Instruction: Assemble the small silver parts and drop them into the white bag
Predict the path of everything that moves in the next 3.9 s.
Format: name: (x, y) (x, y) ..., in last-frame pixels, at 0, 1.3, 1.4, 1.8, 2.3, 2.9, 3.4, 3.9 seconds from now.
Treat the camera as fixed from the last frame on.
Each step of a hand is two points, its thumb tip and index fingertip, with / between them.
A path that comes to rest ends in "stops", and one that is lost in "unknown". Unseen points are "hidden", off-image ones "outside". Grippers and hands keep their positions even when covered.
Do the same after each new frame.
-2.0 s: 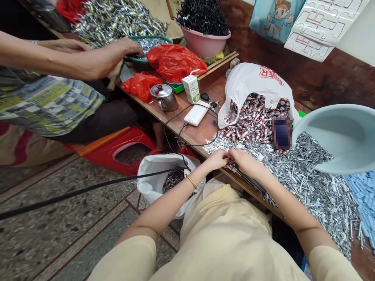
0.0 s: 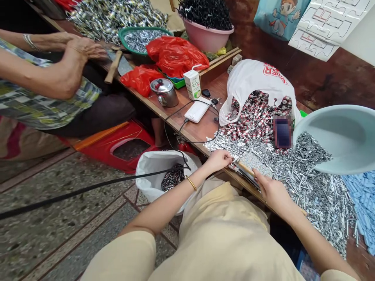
red patterned metal clip assembly: (233, 165) (182, 178) (180, 176) (236, 193) hidden hidden hidden hidden
red patterned metal clip assembly: hidden hidden hidden hidden hidden hidden (242, 130) (255, 166)
small silver lever piece: hidden hidden hidden hidden hidden (299, 181) (287, 165) (258, 165)
left hand: (230, 161)/(230, 164) (177, 176)/(182, 175) (173, 176)/(178, 174) (219, 188)/(223, 189) (209, 178)/(213, 179) (246, 139)/(245, 136) (242, 134)/(244, 136) (252, 168)/(255, 170)
right hand: (261, 183)/(253, 169) (282, 185)/(280, 173) (294, 182)/(295, 171) (276, 185)/(272, 176) (296, 183)/(296, 182) (297, 180)/(297, 182) (288, 168)/(284, 164) (262, 166)/(257, 169)

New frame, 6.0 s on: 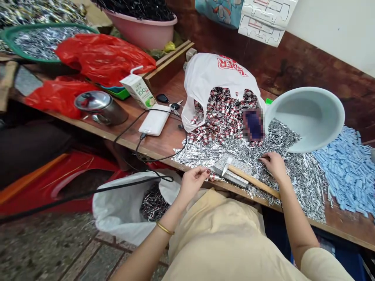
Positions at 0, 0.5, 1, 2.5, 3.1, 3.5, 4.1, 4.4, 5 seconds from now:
wooden-handled hammer: (253, 180) (253, 180) (253, 180) (253, 180) (255, 183) (256, 185) (250, 190) stops
thin silver pin: (261, 158) (262, 157) (233, 165) (209, 167) hidden hidden hidden hidden hidden
right hand: (264, 156)/(263, 159) (262, 156)/(261, 156) (236, 166)/(236, 164) (213, 170)/(207, 169) (213, 168)/(208, 163) (245, 178)/(246, 179) (236, 182)/(224, 169) (235, 183)/(222, 170) (234, 179)/(221, 165)

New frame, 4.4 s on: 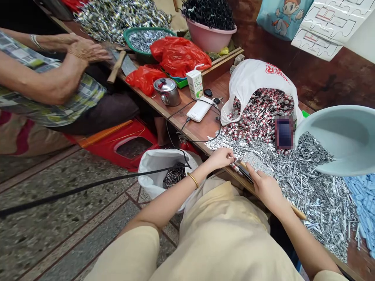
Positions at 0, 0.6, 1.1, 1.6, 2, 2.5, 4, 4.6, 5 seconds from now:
wooden-handled hammer: (271, 188) (274, 186) (289, 192) (284, 189) stops
red patterned metal clip assembly: (236, 165) (235, 165) (238, 161) (243, 162) (248, 167) (243, 167) (233, 165) stops
small silver lever piece: hidden hidden hidden (289, 168) (263, 163) (246, 165) hidden hidden hidden
thin silver pin: hidden hidden hidden hidden hidden hidden (287, 170) (266, 162) (236, 157)
left hand: (232, 160)/(233, 161) (231, 160)/(234, 164) (232, 159)/(238, 159) (240, 162)/(244, 162) (244, 166)/(247, 165) (242, 166)/(245, 164) (233, 161)/(231, 162) stops
right hand: (256, 179)/(246, 164) (256, 174)/(247, 159) (272, 178)/(265, 167) (292, 168)/(290, 170) (271, 166)/(266, 165) (250, 165)/(245, 167) (290, 169)/(289, 173) (269, 164)/(266, 161) (237, 159)/(235, 160)

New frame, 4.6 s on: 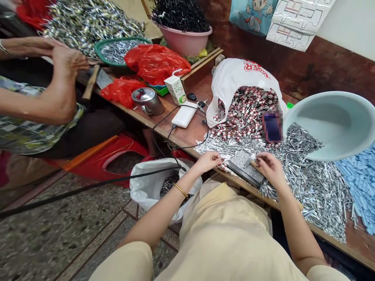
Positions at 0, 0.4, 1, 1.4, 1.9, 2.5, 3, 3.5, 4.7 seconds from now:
wooden-handled hammer: (276, 184) (276, 184) (276, 184) (276, 184) (278, 185) (262, 182) (263, 181) (271, 183) (272, 184)
red patterned metal clip assembly: (224, 165) (226, 165) (225, 164) (226, 165) (227, 166) (225, 165) (227, 164) (224, 165) (234, 164)
thin silver pin: (255, 158) (226, 158) hidden hidden hidden hidden hidden hidden hidden
left hand: (223, 162)/(220, 164) (224, 161)/(221, 161) (223, 160)/(221, 162) (224, 161)/(222, 162) (222, 160)/(222, 163) (222, 160)/(222, 163) (220, 161)/(227, 160) (222, 162)/(225, 160) (230, 164)/(233, 159)
right hand: (258, 160)/(256, 157) (227, 160)/(225, 161) (229, 159)/(225, 154) (230, 159)/(228, 156) (263, 171)/(260, 167) (246, 175)/(236, 161) (247, 173)/(239, 159) (254, 169)/(248, 158) (255, 159)/(254, 162)

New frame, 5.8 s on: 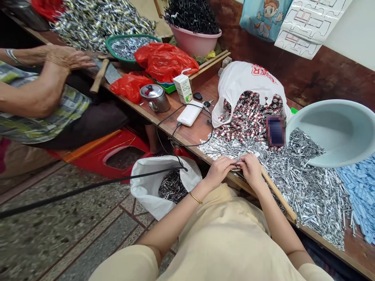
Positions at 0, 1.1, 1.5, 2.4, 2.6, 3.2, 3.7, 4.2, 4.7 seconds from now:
red patterned metal clip assembly: (237, 166) (242, 172) (241, 174) (225, 163) (225, 164) (227, 166) stops
thin silver pin: hidden hidden hidden (281, 160) (274, 159) (237, 156) (229, 160) hidden hidden
left hand: (236, 166)/(238, 164) (240, 170)/(243, 170) (240, 170)/(240, 172) (225, 159)/(222, 162) stops
right hand: (240, 161)/(239, 165) (247, 172)/(243, 169) (247, 173)/(244, 171) (282, 161)/(281, 161) (276, 160)/(275, 162) (237, 157)/(236, 156) (231, 164)/(226, 166) (231, 165)/(225, 167) (235, 166)/(226, 166)

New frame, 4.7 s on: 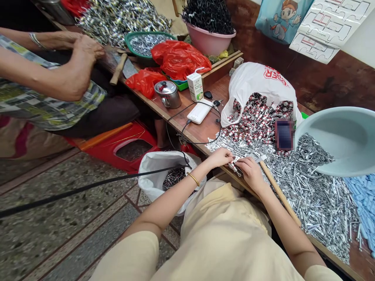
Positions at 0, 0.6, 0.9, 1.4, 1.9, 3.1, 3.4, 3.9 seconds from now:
wooden-handled hammer: (279, 192) (279, 192) (279, 192) (279, 188) (272, 188) (272, 188) (272, 188) (279, 188)
red patterned metal clip assembly: (234, 165) (236, 166) (236, 166) (237, 167) (235, 166) (236, 166) (238, 167) (243, 166)
left hand: (232, 160)/(230, 163) (231, 160)/(230, 163) (232, 161)/(232, 162) (233, 161)/(232, 162) (233, 160)/(233, 162) (233, 161)/(235, 164) (233, 162)/(236, 163) (235, 162)/(239, 157)
right hand: (242, 167)/(233, 165) (243, 168)/(236, 166) (250, 170)/(244, 164) (270, 181)/(265, 170) (264, 182)/(256, 169) (260, 181)/(254, 168) (262, 180)/(256, 168) (272, 181)/(266, 169)

